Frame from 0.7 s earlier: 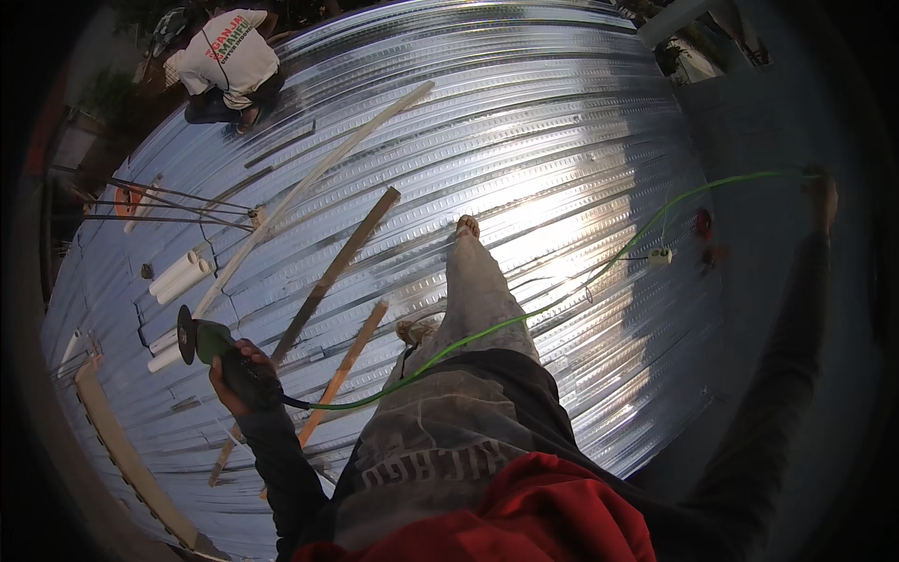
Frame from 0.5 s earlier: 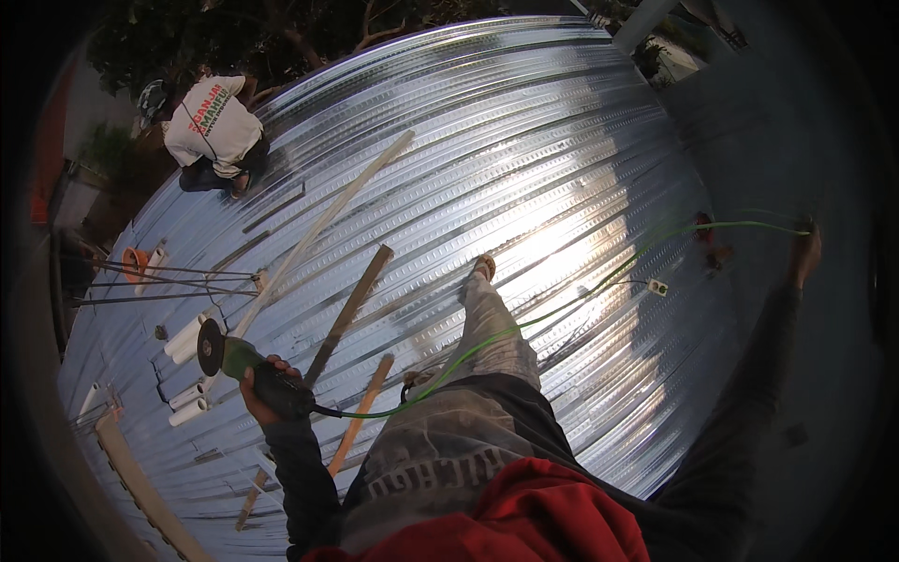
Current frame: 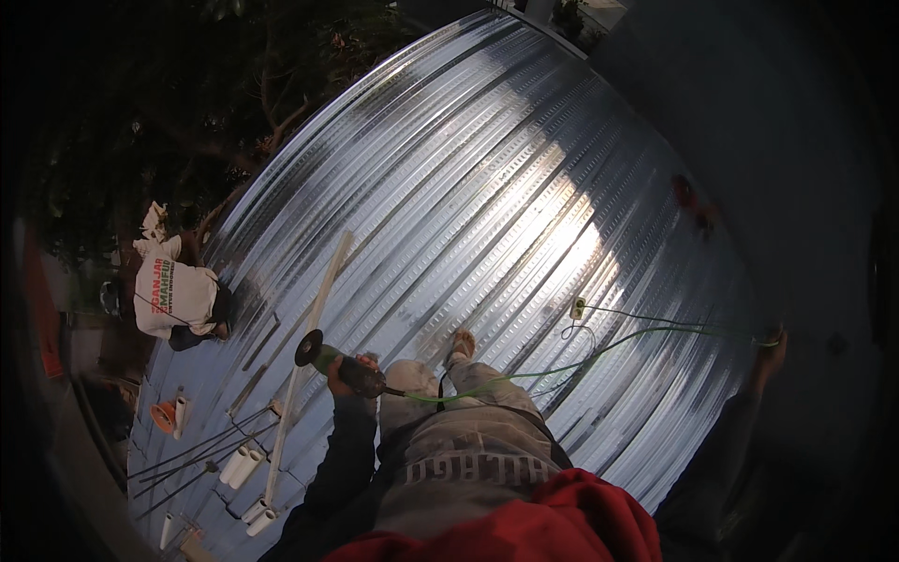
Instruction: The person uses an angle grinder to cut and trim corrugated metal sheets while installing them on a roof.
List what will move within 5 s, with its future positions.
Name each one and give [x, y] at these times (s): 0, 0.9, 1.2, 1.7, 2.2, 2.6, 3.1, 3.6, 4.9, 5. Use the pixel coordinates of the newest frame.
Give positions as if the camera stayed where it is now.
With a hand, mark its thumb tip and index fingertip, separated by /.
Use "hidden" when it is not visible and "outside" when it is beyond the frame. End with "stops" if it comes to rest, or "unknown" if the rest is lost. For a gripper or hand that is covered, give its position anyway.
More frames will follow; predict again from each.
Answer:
green angle grinder: [341, 368] [409, 116] [407, 112] [446, 61] outside outside [621, 30] [702, 62] [632, 97] [631, 102]
green power cord: [579, 364] [606, 197] [613, 110] [589, 59] [571, 76] [570, 29] [591, 16] [660, 57] [628, 97] [626, 103]
left hand: [335, 357]/[355, 360] [408, 105]/[421, 115] [403, 101]/[415, 108] [441, 52]/[448, 60] outside outside [598, 16]/[586, 25] outside [624, 94]/[623, 99] [622, 99]/[621, 105]
right hand: [778, 324]/[775, 326] [758, 185]/[754, 192] [716, 75]/[713, 82] [669, 35]/[670, 42] [649, 108]/[656, 112] [592, 37]/[595, 47] [624, 25]/[619, 31] [700, 59]/[707, 62] [631, 95]/[630, 99] [630, 100]/[629, 104]

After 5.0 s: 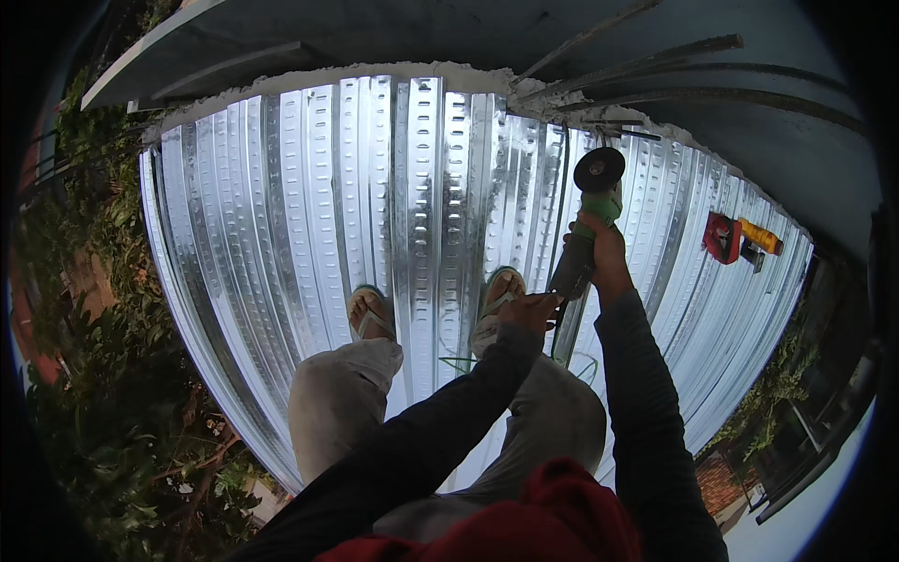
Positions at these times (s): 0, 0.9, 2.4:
green angle grinder: [587, 228] [555, 189] [546, 186]
green power cord: [573, 368] [554, 304] [551, 306]
left hand: [559, 297]/[559, 301] [578, 246]/[576, 238] [576, 236]/[573, 235]
right hand: [581, 216]/[579, 217] [543, 195]/[558, 188] [535, 190]/[552, 181]

